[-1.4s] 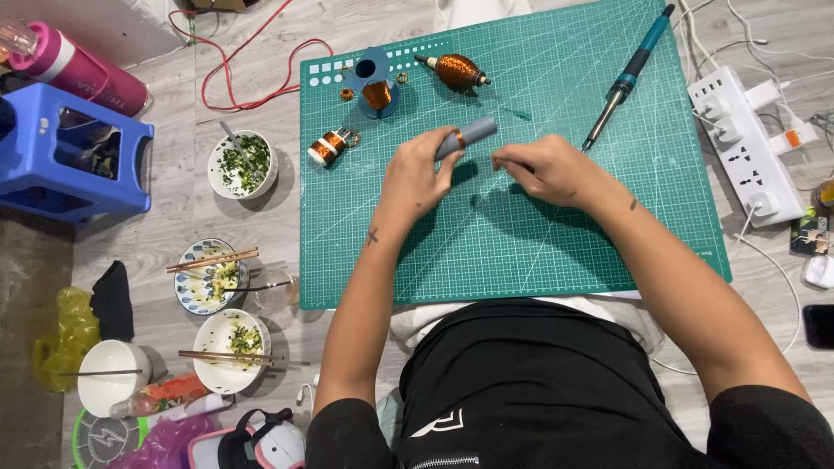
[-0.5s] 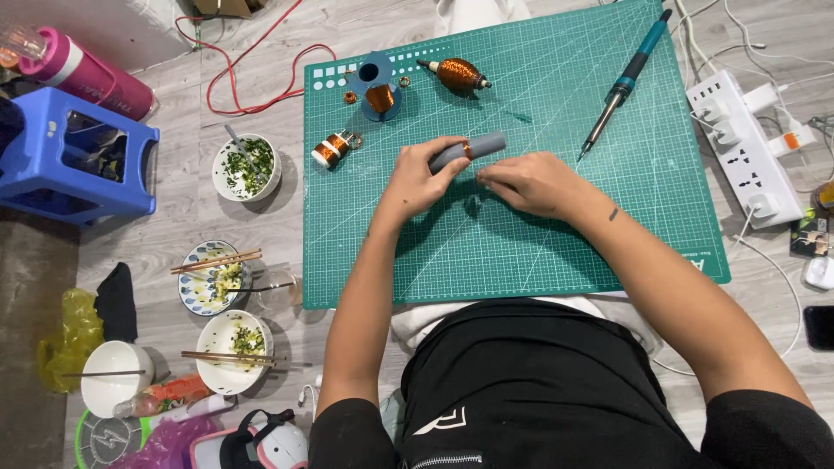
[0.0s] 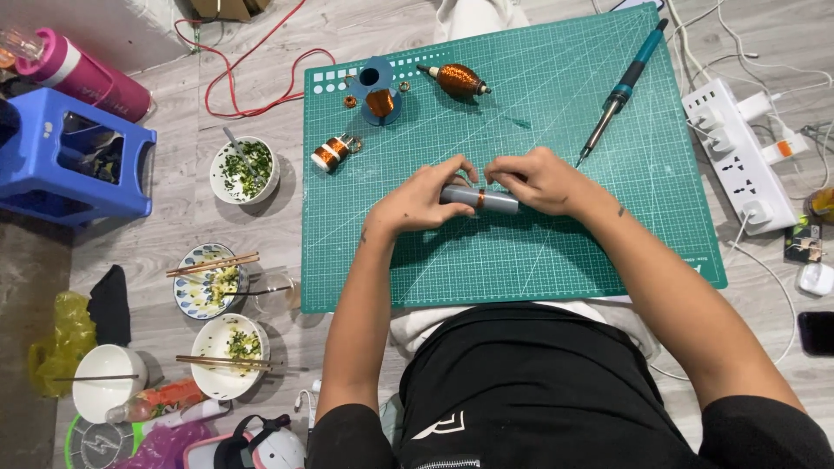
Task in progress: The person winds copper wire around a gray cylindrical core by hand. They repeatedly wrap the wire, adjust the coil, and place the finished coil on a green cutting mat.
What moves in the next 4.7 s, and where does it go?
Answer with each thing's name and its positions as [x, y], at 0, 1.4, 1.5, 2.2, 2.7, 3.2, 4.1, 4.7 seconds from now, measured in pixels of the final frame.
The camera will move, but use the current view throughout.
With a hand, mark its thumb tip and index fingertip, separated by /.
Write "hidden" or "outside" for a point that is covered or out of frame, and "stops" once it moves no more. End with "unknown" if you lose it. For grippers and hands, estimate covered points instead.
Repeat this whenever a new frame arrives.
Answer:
gray tube with copper coil: [480, 199] [470, 155] [469, 162] [467, 156] [484, 198] [472, 158] [485, 175] [492, 194]
left hand: [470, 213]/[478, 182] [466, 170]/[469, 147] [461, 178]/[466, 152] [462, 172]/[469, 149] [473, 209]/[481, 188] [471, 175]/[478, 150] [480, 191]/[483, 163] [480, 208]/[485, 186]
right hand: [497, 174]/[494, 183] [489, 181]/[492, 191] [491, 177]/[492, 181] [489, 186]/[489, 189] [500, 167]/[492, 171] [491, 183]/[495, 186] [500, 173]/[494, 176] [504, 158]/[493, 165]

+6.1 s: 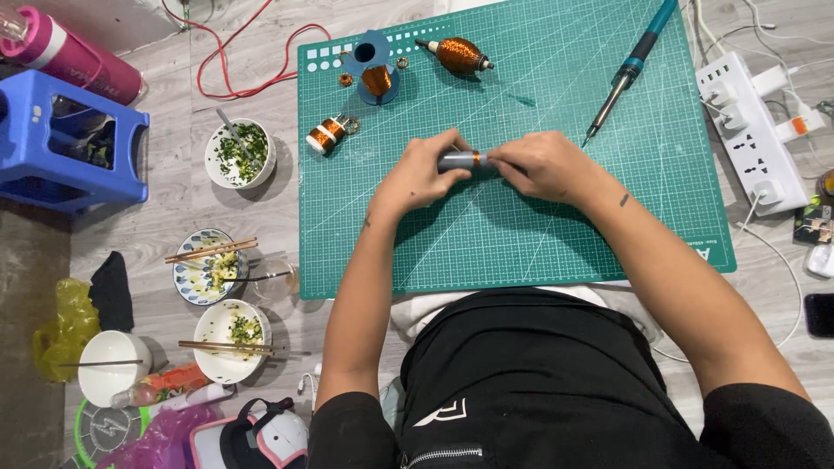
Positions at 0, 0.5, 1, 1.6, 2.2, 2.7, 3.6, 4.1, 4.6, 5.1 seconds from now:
gray tube with copper coil: [476, 160] [479, 155] [473, 134] [489, 172] [490, 173] [492, 162] [491, 127] [483, 124] [442, 156] [428, 149]
left hand: [468, 177]/[469, 154] [472, 171]/[477, 143] [470, 152]/[465, 131] [475, 190]/[479, 169] [479, 188]/[501, 153] [489, 177]/[502, 146] [487, 146]/[487, 118] [478, 145]/[482, 113] [436, 177]/[439, 147] [421, 167]/[420, 139]
right hand: [496, 158]/[494, 163] [502, 156]/[511, 166] [496, 161]/[504, 170] [502, 150]/[499, 158] [508, 142]/[495, 146] [505, 145]/[492, 146] [492, 137]/[491, 145] [497, 142]/[496, 143] [537, 79]/[507, 57] [483, 47]/[452, 40]

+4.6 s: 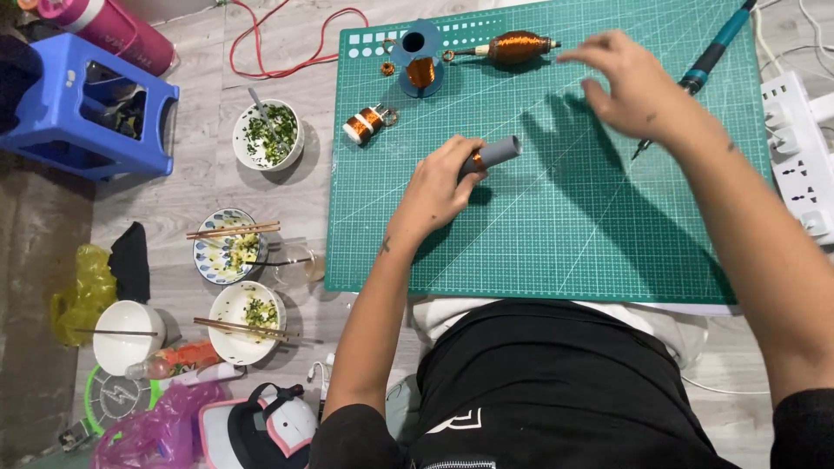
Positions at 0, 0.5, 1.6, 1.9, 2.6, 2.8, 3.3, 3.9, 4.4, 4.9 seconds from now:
gray tube with copper coil: [485, 156] [468, 147] [409, 131] [394, 127] [133, 195] [217, 193] [470, 170] [531, 99] [547, 154] [523, 111]
egg-shaped copper wire spool: [517, 48] [507, 51] [513, 48] [532, 43] [611, 39] [609, 38] [653, 37] stops
left hand: [476, 177]/[483, 146] [460, 166]/[461, 136] [411, 150]/[399, 125] [399, 145]/[384, 118] [164, 189]/[120, 182] [252, 181]/[226, 170] [472, 192]/[486, 156] [527, 120]/[526, 89] [528, 156]/[538, 140] [514, 130]/[518, 103]
right hand: [592, 83]/[562, 57] [534, 45]/[503, 36] [556, 38]/[527, 22] [582, 35]/[552, 16] [658, 32]/[630, 11] [652, 32]/[628, 9] [569, 80]/[541, 35] [547, 134]/[530, 127] [563, 120]/[557, 125] [543, 157]/[531, 160]

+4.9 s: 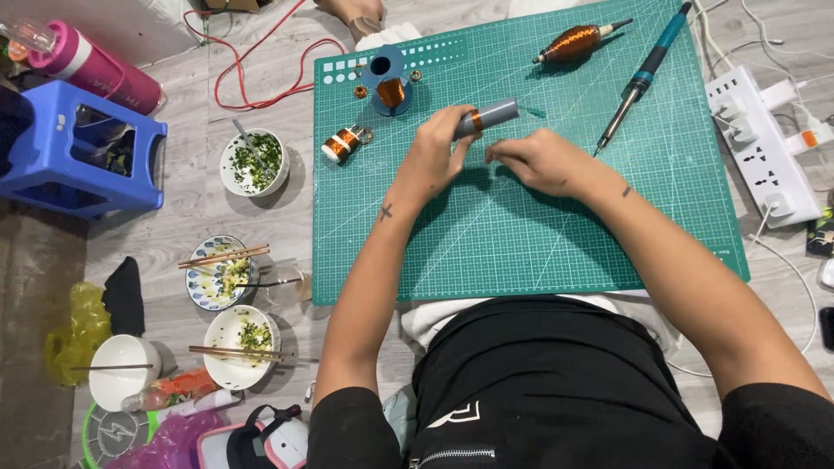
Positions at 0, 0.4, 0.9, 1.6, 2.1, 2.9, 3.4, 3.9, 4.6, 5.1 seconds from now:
gray tube with copper coil: [481, 119] [504, 144] [493, 116] [514, 144] [495, 145] [488, 148] [498, 136] [481, 121] [376, 97] [435, 134]
left hand: [475, 136]/[475, 111] [482, 159]/[493, 135] [485, 134]/[486, 105] [496, 156]/[500, 129] [477, 161]/[483, 135] [473, 163]/[480, 139] [493, 154]/[507, 124] [480, 141]/[486, 111] [398, 122]/[388, 78] [435, 157]/[447, 122]
right hand: [504, 159]/[493, 163] [519, 122]/[507, 126] [510, 150]/[503, 157] [524, 120]/[513, 128] [512, 126]/[500, 132] [501, 138]/[497, 143] [525, 131]/[503, 135] [626, 25]/outside [624, 29]/[611, 21] [526, 66]/[499, 26]

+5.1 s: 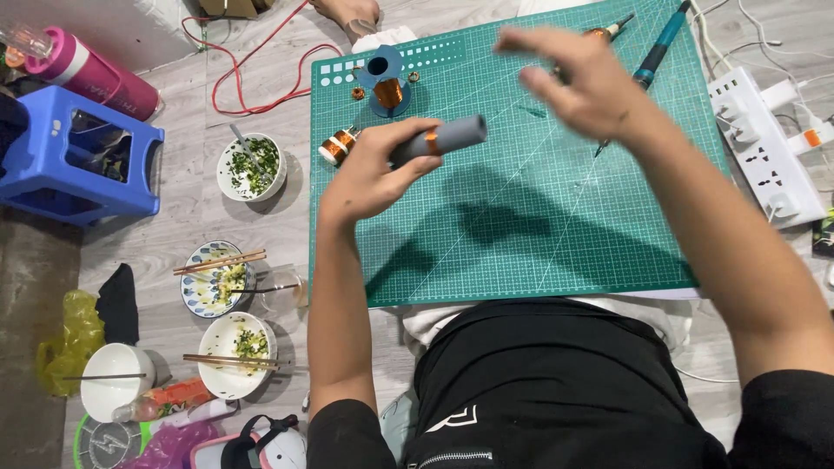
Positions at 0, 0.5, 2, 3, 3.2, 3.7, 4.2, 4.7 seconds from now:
gray tube with copper coil: [437, 141] [477, 108] [483, 120] [492, 117] [486, 114] [489, 140] [504, 162] [475, 121]
left hand: [437, 163]/[449, 129] [477, 125]/[480, 102] [474, 139]/[474, 111] [491, 134]/[493, 103] [481, 131]/[478, 105] [471, 153]/[482, 132] [493, 176]/[506, 132] [469, 140]/[466, 109]
right hand: [527, 73]/[500, 35] [497, 138]/[483, 132] [505, 143]/[496, 145] [512, 140]/[516, 152] [509, 148]/[501, 148] [509, 143]/[498, 147] [518, 134]/[503, 138] [498, 157]/[499, 158]

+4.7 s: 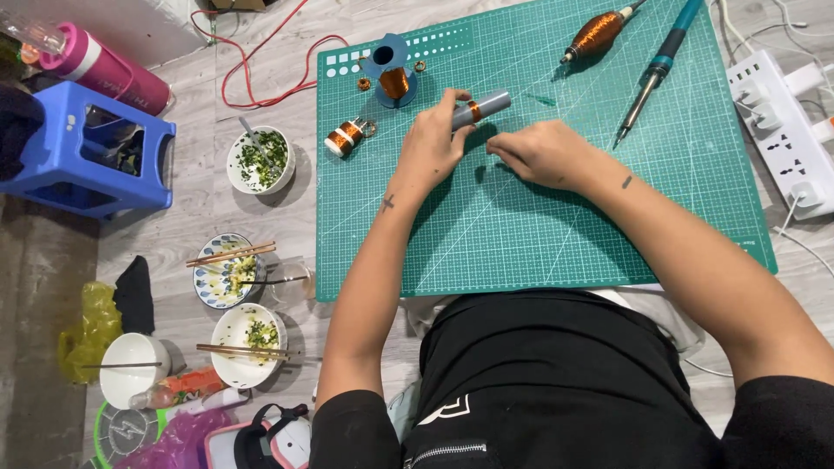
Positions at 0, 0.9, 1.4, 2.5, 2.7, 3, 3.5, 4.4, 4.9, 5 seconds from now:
gray tube with copper coil: [476, 111] [500, 137] [485, 105] [492, 109] [493, 103] [500, 104] [506, 160] [490, 99] [481, 92] [475, 91]
left hand: [470, 130]/[466, 98] [502, 153]/[517, 108] [479, 126]/[477, 93] [501, 119]/[503, 94] [497, 112]/[504, 89] [494, 119]/[502, 86] [495, 168]/[490, 154] [487, 115]/[488, 98] [490, 100]/[484, 115] [483, 98]/[480, 111]
right hand: [500, 148]/[501, 149] [510, 119]/[499, 128] [507, 139]/[496, 129] [512, 110]/[507, 100] [516, 107]/[513, 98] [515, 112]/[515, 105] [520, 138]/[517, 135] [512, 128]/[502, 111] [516, 125]/[497, 108] [527, 115]/[503, 100]

